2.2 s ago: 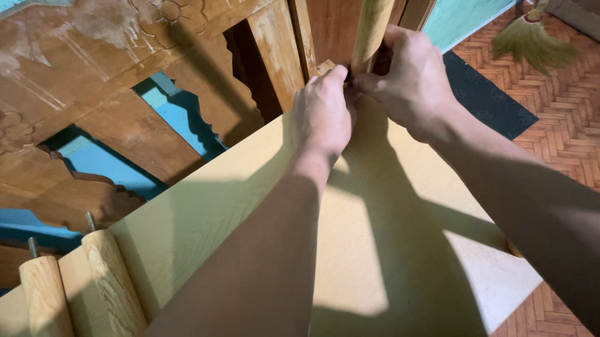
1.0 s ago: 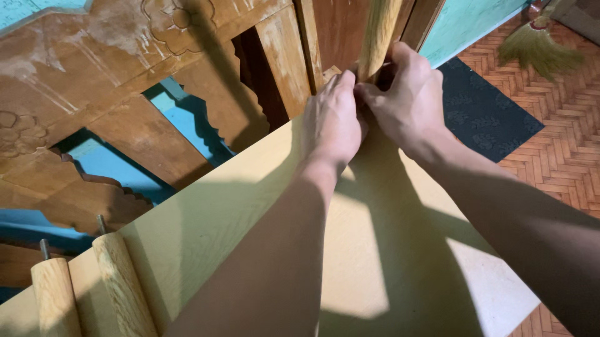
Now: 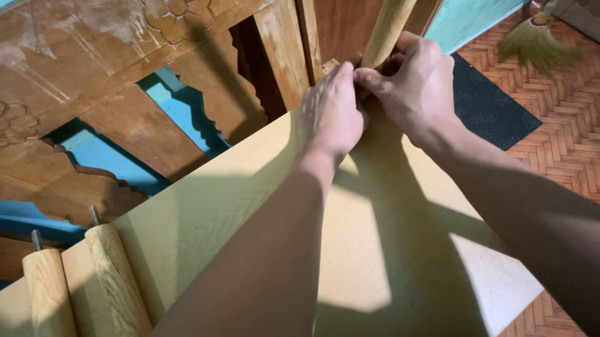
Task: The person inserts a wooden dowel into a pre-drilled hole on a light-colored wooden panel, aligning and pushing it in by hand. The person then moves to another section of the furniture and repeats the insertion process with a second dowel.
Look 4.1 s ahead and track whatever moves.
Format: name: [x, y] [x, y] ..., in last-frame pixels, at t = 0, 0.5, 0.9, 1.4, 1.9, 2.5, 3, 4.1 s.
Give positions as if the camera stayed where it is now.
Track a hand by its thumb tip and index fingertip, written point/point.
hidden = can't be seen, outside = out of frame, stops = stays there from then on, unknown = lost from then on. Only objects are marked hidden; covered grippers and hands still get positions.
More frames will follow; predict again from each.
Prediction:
wooden dowel with metal bolt: [389, 26] [378, 34] [374, 39] [380, 32] [389, 22] [387, 29] [380, 12] [375, 26]
left hand: [345, 104]/[354, 79] [342, 100]/[350, 84] [349, 102]/[352, 87] [346, 79]/[351, 73] [345, 94]/[358, 53] [342, 100]/[351, 85] [349, 80]/[351, 65] [348, 95]/[351, 69]
right hand: [360, 75]/[375, 57] [356, 85]/[370, 55] [365, 84]/[380, 64] [362, 86]/[386, 64] [363, 79]/[387, 59] [364, 77]/[378, 52] [358, 81]/[384, 58] [369, 92]/[379, 77]

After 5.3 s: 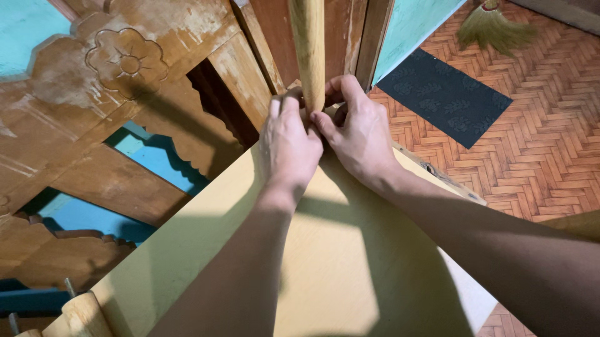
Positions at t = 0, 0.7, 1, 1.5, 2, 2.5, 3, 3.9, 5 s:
wooden dowel with metal bolt: [308, 45] [307, 56] [305, 60] [317, 64] [311, 67] [307, 67] [311, 67] [313, 64] [318, 65]
right hand: [316, 114]/[329, 91] [328, 113]/[322, 85] [335, 110]/[323, 90] [318, 110]/[328, 90] [320, 117]/[323, 84] [320, 111]/[334, 78] [325, 112]/[327, 87] [317, 109]/[322, 78] [318, 117]/[322, 85]

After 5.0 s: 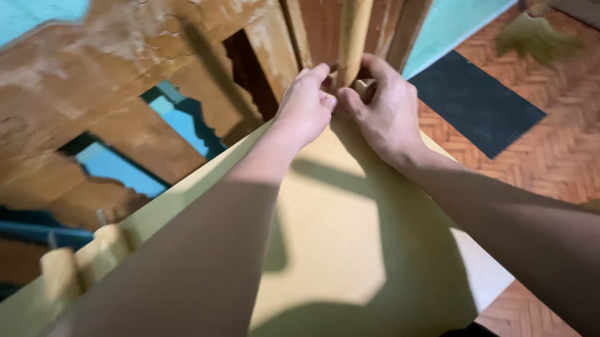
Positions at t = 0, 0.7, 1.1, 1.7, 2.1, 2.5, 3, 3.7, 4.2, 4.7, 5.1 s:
wooden dowel with metal bolt: [353, 36] [344, 80] [344, 80] hidden hidden hidden hidden hidden hidden hidden hidden
wooden dowel with metal bolt: [62, 281] outside outside outside outside outside outside outside outside outside outside
left hand: [330, 101]/[331, 76] outside outside outside outside outside outside outside outside outside outside
right hand: [346, 90]/[354, 58] [171, 309]/[143, 309] outside outside outside outside outside outside outside outside outside

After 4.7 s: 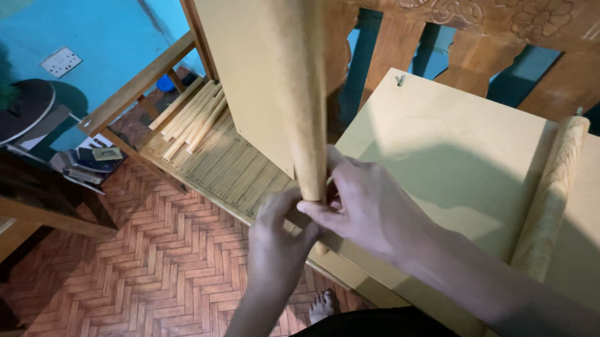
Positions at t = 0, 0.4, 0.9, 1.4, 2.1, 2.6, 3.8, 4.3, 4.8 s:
wooden dowel with metal bolt: [302, 94] [292, 87] [332, 86] [323, 91] [297, 93] [311, 87] [337, 90] [329, 94] [307, 99]
left hand: [326, 213]/[313, 189] [319, 214]/[313, 190] [326, 214]/[313, 193] [321, 216]/[316, 199] [315, 215]/[310, 196] [313, 216]/[304, 184] [316, 216]/[312, 182] [327, 199]/[309, 172] [318, 207]/[306, 173]
right hand: [302, 209]/[313, 174] [292, 205]/[300, 160] [296, 199]/[320, 148] [312, 207]/[318, 161] [309, 211]/[308, 177] [302, 212]/[307, 163] [310, 209]/[314, 181] [306, 211]/[303, 170] [305, 201]/[309, 153]

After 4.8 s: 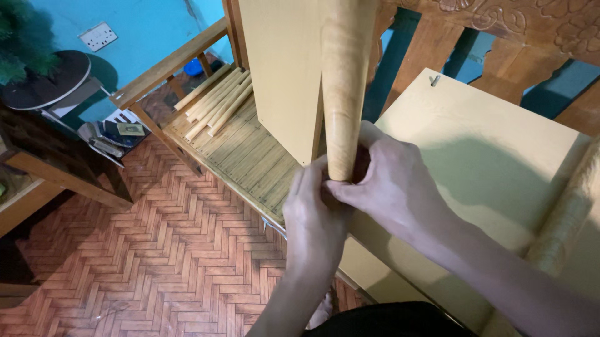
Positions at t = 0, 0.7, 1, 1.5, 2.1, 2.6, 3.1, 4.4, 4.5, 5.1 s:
wooden dowel with metal bolt: [345, 84] [364, 80] [377, 76] [361, 78] [339, 82] [319, 82] [343, 82] [343, 86] [351, 84] [360, 81]
left hand: [342, 192]/[334, 157] [356, 185]/[331, 154] [346, 186]/[336, 155] [350, 189]/[334, 167] [346, 192]/[334, 163] [342, 186]/[338, 167] [354, 181]/[337, 158] [344, 193]/[332, 164] [343, 192]/[332, 167] [350, 190]/[337, 159]
right hand: [331, 183]/[339, 138] [337, 182]/[350, 135] [332, 187]/[345, 131] [328, 189]/[349, 155] [332, 188]/[346, 156] [334, 187]/[338, 134] [334, 184]/[354, 153] [332, 186]/[348, 147] [334, 189]/[350, 148] [340, 183]/[348, 152]

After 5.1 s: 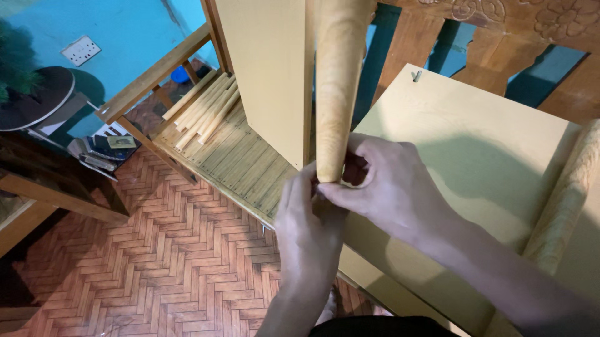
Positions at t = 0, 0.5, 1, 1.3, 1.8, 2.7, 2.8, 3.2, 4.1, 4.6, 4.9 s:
wooden dowel with metal bolt: [337, 84] [337, 91] [316, 95] [306, 95] [328, 95] [321, 99] [306, 99] [313, 92] [350, 94] [335, 95] [320, 96]
left hand: [336, 195]/[321, 164] [327, 195]/[320, 161] [326, 198]/[320, 169] [323, 195]/[311, 156] [334, 197]/[317, 166] [328, 198]/[316, 160] [326, 198]/[313, 159] [328, 198]/[313, 160] [338, 200]/[319, 165] [337, 197]/[317, 171] [330, 194]/[311, 169]
right hand: [325, 189]/[332, 156] [323, 195]/[324, 148] [309, 203]/[319, 157] [329, 198]/[319, 159] [317, 202]/[328, 162] [314, 204]/[317, 157] [325, 199]/[321, 160] [313, 191]/[319, 158] [319, 202]/[334, 172] [312, 199]/[328, 170] [298, 201]/[311, 134]

